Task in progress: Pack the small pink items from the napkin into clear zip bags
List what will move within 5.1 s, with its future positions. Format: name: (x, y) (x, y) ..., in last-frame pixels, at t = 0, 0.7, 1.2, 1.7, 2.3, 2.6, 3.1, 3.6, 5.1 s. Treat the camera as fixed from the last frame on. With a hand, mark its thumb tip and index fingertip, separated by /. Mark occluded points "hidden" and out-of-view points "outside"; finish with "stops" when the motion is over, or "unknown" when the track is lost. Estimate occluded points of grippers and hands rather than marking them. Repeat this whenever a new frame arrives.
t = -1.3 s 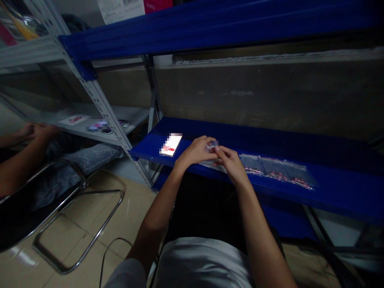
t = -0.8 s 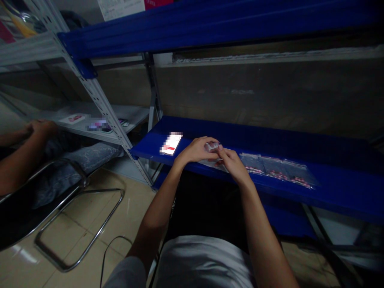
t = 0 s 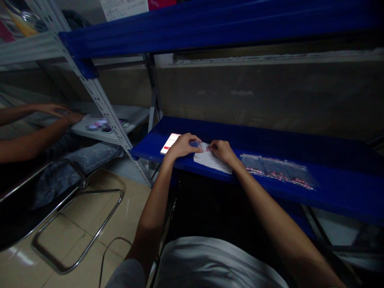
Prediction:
right hand: (212, 148)/(208, 148) (211, 143)/(209, 145) (210, 143)/(206, 144) (209, 145)/(206, 147) (201, 141)/(202, 146) (209, 139)/(206, 142) (210, 150)/(207, 151) (207, 146)/(205, 148) (207, 141)/(204, 144)

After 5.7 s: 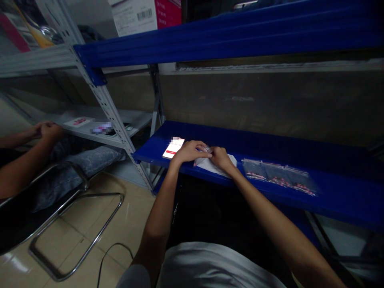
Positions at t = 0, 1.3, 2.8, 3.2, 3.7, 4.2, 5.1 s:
small clear zip bag: (202, 153) (217, 147) (223, 159) (224, 161) (226, 161) (265, 163) (278, 168)
small pink items: hidden hidden (220, 167) (224, 169) (242, 171) (259, 174) (262, 177)
left hand: (211, 157)/(208, 150) (217, 148)/(216, 143) (229, 152)/(225, 151) (224, 151)/(225, 153) (228, 151)/(228, 152) (264, 155)/(262, 157) (275, 163)/(274, 163)
right hand: (210, 155)/(207, 155) (221, 149)/(219, 152) (228, 150)/(229, 153) (227, 152)/(227, 155) (231, 153)/(231, 155) (278, 160)/(280, 152) (292, 168)/(294, 168)

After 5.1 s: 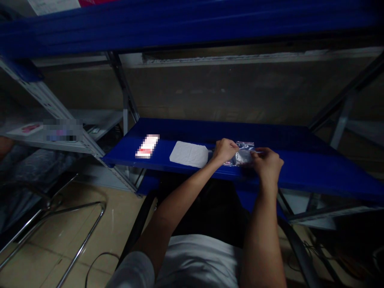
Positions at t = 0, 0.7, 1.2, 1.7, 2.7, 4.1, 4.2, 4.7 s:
small clear zip bag: (241, 154) (230, 156) (222, 157) (222, 157) (222, 157) (229, 155) (222, 149) (207, 157)
small pink items: (230, 163) (226, 163) (222, 163) (222, 163) (222, 163) (235, 160) (230, 161) (210, 164)
left hand: (238, 149)/(238, 150) (184, 151)/(185, 150) (176, 155)/(178, 151) (176, 155)/(179, 151) (176, 153)/(177, 152) (226, 157)/(228, 157) (225, 156)/(229, 157) (201, 149)/(204, 144)
right hand: (252, 152)/(254, 151) (210, 153)/(207, 152) (197, 159)/(194, 160) (204, 184)/(198, 182) (221, 181)/(218, 181) (234, 145)/(232, 157) (224, 145)/(221, 153) (211, 153)/(207, 154)

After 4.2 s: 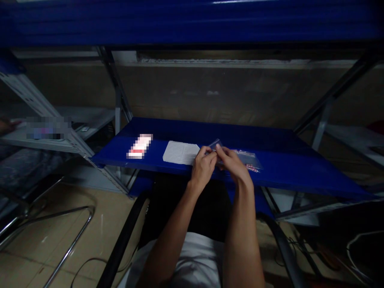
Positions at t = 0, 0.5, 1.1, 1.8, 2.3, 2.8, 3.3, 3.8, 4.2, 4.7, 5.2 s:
small clear zip bag: (214, 150) (200, 157) (192, 152) (192, 155) (193, 152) (194, 150) (192, 149) (195, 146) (190, 148) (180, 134) (176, 138)
small pink items: (222, 161) (203, 164) hidden hidden hidden hidden hidden (198, 151) hidden hidden hidden
left hand: (217, 156)/(221, 158) (194, 149)/(197, 144) (193, 147)/(192, 151) (194, 153)/(195, 154) (191, 150)/(192, 153) (189, 148)/(193, 148) (190, 149)/(196, 144) (186, 147)/(191, 141) (182, 148)/(185, 144) (171, 138)/(171, 133) (172, 142)/(173, 138)
right hand: (216, 146)/(214, 153) (203, 153)/(200, 155) (199, 144)/(201, 143) (190, 148)/(190, 151) (193, 149)/(190, 152) (198, 146)/(196, 149) (195, 148)/(195, 148) (198, 142)/(199, 142) (193, 149)/(196, 148) (187, 133)/(184, 134) (182, 138)/(179, 140)

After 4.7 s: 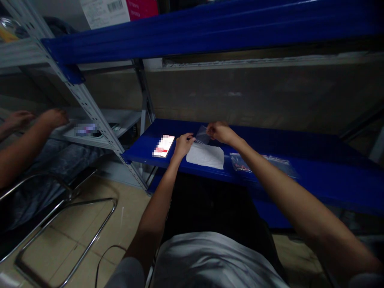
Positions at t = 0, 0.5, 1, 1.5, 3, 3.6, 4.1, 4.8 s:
left hand: (194, 139)/(194, 135) (194, 143)/(195, 140) (190, 144)/(195, 141) (192, 144)/(195, 141) (196, 137)/(194, 134) (203, 131)/(203, 126) (196, 137)/(198, 130) (225, 148)/(227, 143)
right hand: (211, 135)/(208, 136) (205, 139)/(202, 141) (203, 143)/(199, 137) (204, 142)/(202, 138) (207, 140)/(208, 139) (210, 140)/(210, 135) (203, 138)/(204, 132) (237, 142)/(236, 141)

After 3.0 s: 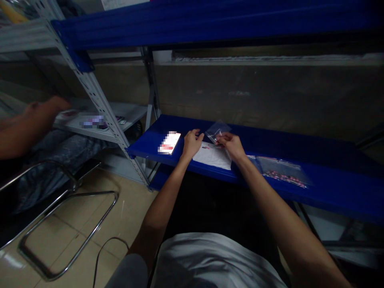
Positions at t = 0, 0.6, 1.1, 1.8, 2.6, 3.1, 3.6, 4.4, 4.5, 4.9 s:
small clear zip bag: (217, 133) (213, 133) (209, 130) (207, 135) stops
small clear zip bag: (251, 163) (251, 163) (251, 163) (251, 163) (278, 161) (253, 154) (244, 152) (231, 151) (233, 152) (236, 153)
left hand: (204, 135)/(202, 131) (212, 129)/(212, 123) (203, 135)/(205, 127) (234, 147)/(237, 143) (268, 160)/(272, 160) (241, 150)/(241, 140) (239, 152)/(236, 153) (235, 151)/(233, 155) (237, 152)/(235, 156) (235, 154)/(239, 156)
right hand: (216, 139)/(216, 137) (218, 138)/(219, 133) (210, 136)/(211, 130) (247, 142)/(247, 141) (288, 156)/(280, 167) (254, 160)/(250, 157) (249, 148)/(257, 141) (234, 148)/(227, 152) (231, 149)/(228, 152) (234, 150)/(233, 155)

